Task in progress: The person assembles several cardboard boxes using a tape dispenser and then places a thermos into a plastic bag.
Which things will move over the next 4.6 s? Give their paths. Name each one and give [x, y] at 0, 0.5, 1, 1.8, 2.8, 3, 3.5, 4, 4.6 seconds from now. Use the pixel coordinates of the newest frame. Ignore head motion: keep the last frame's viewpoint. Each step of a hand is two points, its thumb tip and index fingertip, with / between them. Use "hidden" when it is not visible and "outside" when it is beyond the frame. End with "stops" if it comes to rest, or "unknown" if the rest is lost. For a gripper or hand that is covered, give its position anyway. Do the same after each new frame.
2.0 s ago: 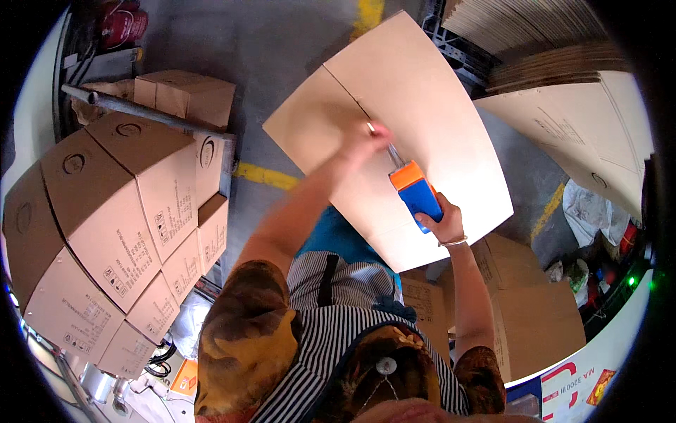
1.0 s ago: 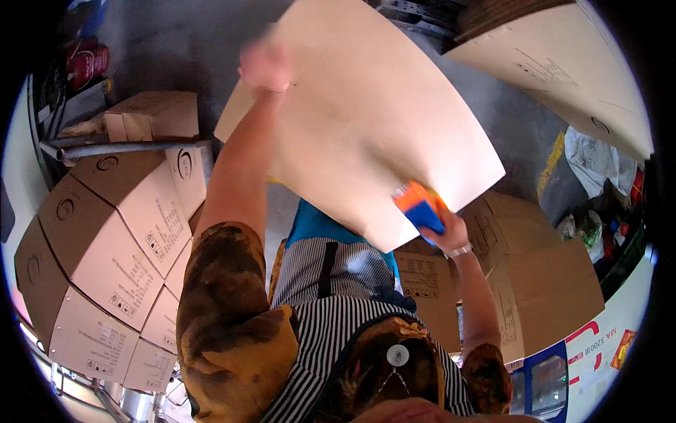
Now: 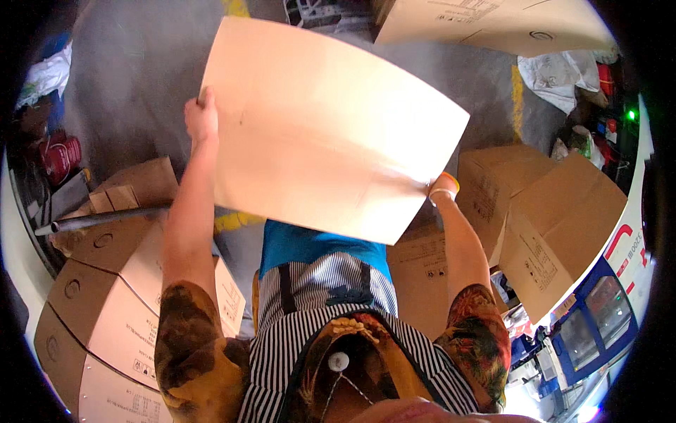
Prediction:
orange and blue tape dispenser: [448, 184] [532, 352] [532, 327] [530, 292] [587, 193] [625, 145] [531, 83] [509, 134] [360, 159]
brown cardboard box: [327, 132] [582, 199] [601, 322] [605, 260] stops
brown cardboard box: hidden hidden hidden [575, 34] [581, 31] [611, 73] [483, 151] [290, 161] [324, 110]
right hand: [431, 185]/[436, 183] [527, 330]/[530, 327] [510, 373]/[506, 376] [527, 293]/[527, 298] [584, 203]/[586, 207] [616, 164]/[626, 163] [521, 100]/[539, 88] [499, 152]/[521, 157] [354, 165]/[369, 157]

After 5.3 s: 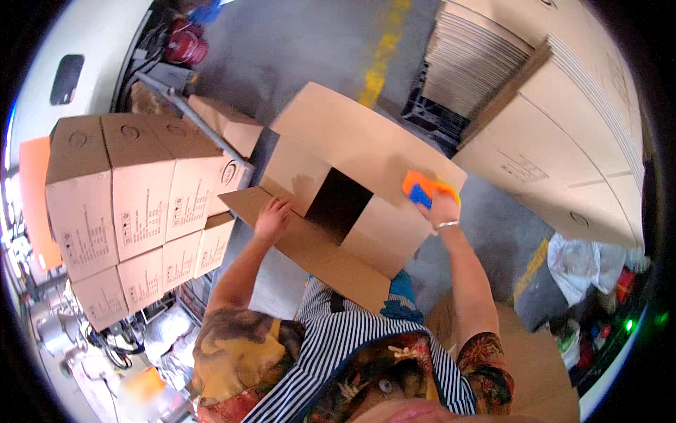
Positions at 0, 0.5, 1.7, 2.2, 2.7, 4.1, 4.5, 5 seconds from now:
orange and blue tape dispenser: [425, 190] [415, 202] [334, 176] [341, 186] [456, 251] hidden hidden hidden
brown cardboard box: [343, 196] [344, 167] [344, 169] [347, 169] [363, 181] hidden hidden hidden
left hand: [289, 217]/[291, 205] [333, 161]/[325, 143] [285, 141]/[285, 142] [296, 140]/[286, 141] [291, 134]/[279, 135] [181, 121]/[231, 79] unknown
right hand: [418, 205]/[433, 194] [413, 212]/[425, 203] [332, 183]/[347, 172] [348, 198]/[361, 185] [454, 255]/[465, 248] unknown

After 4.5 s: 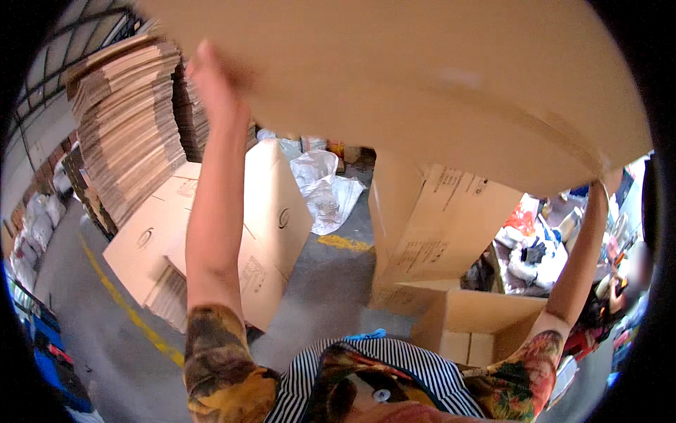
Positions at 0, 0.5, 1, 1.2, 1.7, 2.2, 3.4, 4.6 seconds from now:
orange and blue tape dispenser: hidden [590, 139] [536, 102] [514, 147] [374, 151] [319, 173] [282, 288] [286, 349]
brown cardboard box: [423, 79] [488, 85] [443, 61] stops
brown cardboard box: [264, 238] [264, 238] [264, 238] [264, 238] [255, 230] [256, 228] [243, 372] [254, 371]
left hand: [207, 45]/[213, 41] [407, 88]/[393, 78] [391, 131]/[385, 114] [292, 180]/[285, 172] [255, 225]/[250, 217] [257, 232]/[258, 229] outside outside
right hand: [598, 144]/[606, 140] [577, 148]/[586, 149] [522, 116]/[532, 113] [471, 158]/[486, 149] [370, 168]/[382, 145] [318, 184]/[327, 170] [287, 298]/[292, 284] [285, 350]/[286, 343]

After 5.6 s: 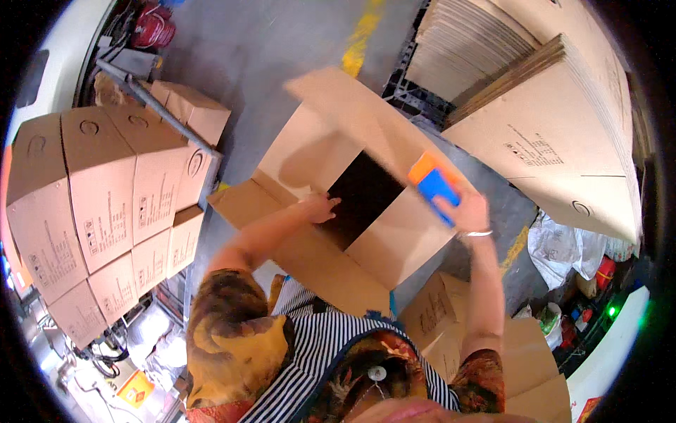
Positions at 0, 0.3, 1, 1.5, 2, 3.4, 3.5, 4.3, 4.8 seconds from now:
orange and blue tape dispenser: [435, 187] [421, 197] [390, 202] [387, 205] [372, 184] hidden hidden [393, 310] [430, 338]
brown cardboard box: [349, 196] [344, 197] [363, 169] [360, 168] [368, 171] [369, 186] [383, 189] [463, 292] [463, 292]
left hand: [328, 215]/[334, 198] [276, 247]/[280, 223] [360, 168]/[359, 151] [369, 180]/[372, 183] [297, 118]/[289, 117] [307, 97]/[291, 102] [309, 95]/[293, 100] [429, 274]/[422, 272] [406, 334]/[414, 327]
right hand: [441, 197]/[458, 184] [416, 213]/[433, 206] [397, 215]/[400, 205] [395, 221]/[402, 210] [378, 198]/[390, 190] [450, 251]/[455, 247] [453, 253]/[459, 249] [387, 307]/[388, 312] [406, 336]/[411, 334]

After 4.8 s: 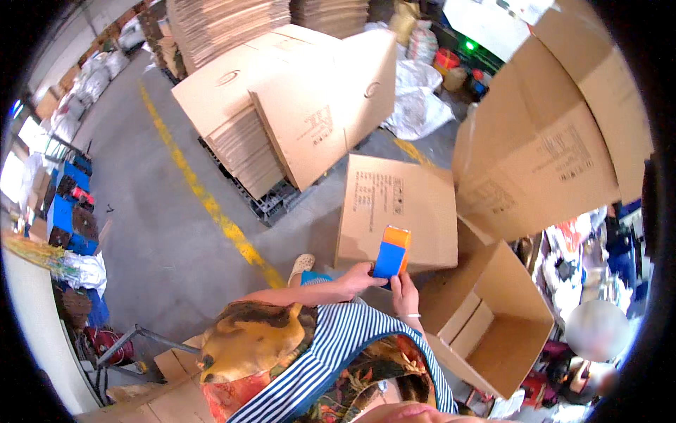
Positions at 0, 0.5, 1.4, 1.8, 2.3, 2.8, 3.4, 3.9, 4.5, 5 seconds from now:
orange and blue tape dispenser: [392, 253] [321, 129] [286, 68] stops
open brown cardboard box: [486, 323] [486, 323] [486, 323] [486, 323] [486, 323] [488, 328] [484, 331] [480, 367] [517, 361] [543, 359]
left hand: [388, 279]/[389, 270] [326, 163]/[323, 155] [282, 77]/[279, 80] [308, 222]/[316, 224] [366, 304]/[380, 300] [451, 344]/[464, 332] [427, 361]/[424, 355] [431, 413]/[425, 408] [472, 421]/[466, 420] [518, 400]/[511, 405]
right hand: [392, 279]/[397, 273] [363, 202]/[366, 199] [371, 334]/[374, 338] [345, 303]/[348, 307] [319, 407]/[310, 404] outside outside outside [489, 413]/[487, 413] [523, 381]/[522, 381]

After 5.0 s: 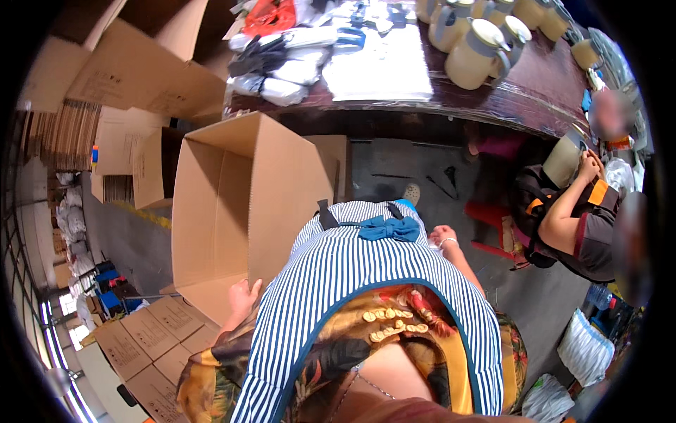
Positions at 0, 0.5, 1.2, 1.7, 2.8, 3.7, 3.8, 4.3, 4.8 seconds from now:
open brown cardboard box: [248, 211] [275, 188] [267, 173] [304, 159] [283, 191] [272, 219] [281, 215] [287, 207] [273, 197]
left hand: [259, 280]/[249, 287] [296, 256]/[284, 269] [278, 258]/[266, 250] [284, 162]/[269, 152] [292, 147]/[267, 139] [298, 260]/[293, 250] [307, 260]/[301, 250] [350, 254]/[342, 244] [341, 241]/[337, 229]
right hand: [438, 229]/[437, 229] [462, 228]/[460, 230] [417, 250]/[418, 249] [495, 202]/[490, 197] [466, 159]/[465, 155] [325, 160]/[302, 161] [329, 160]/[310, 158] [370, 177]/[370, 172] [356, 188]/[348, 183]

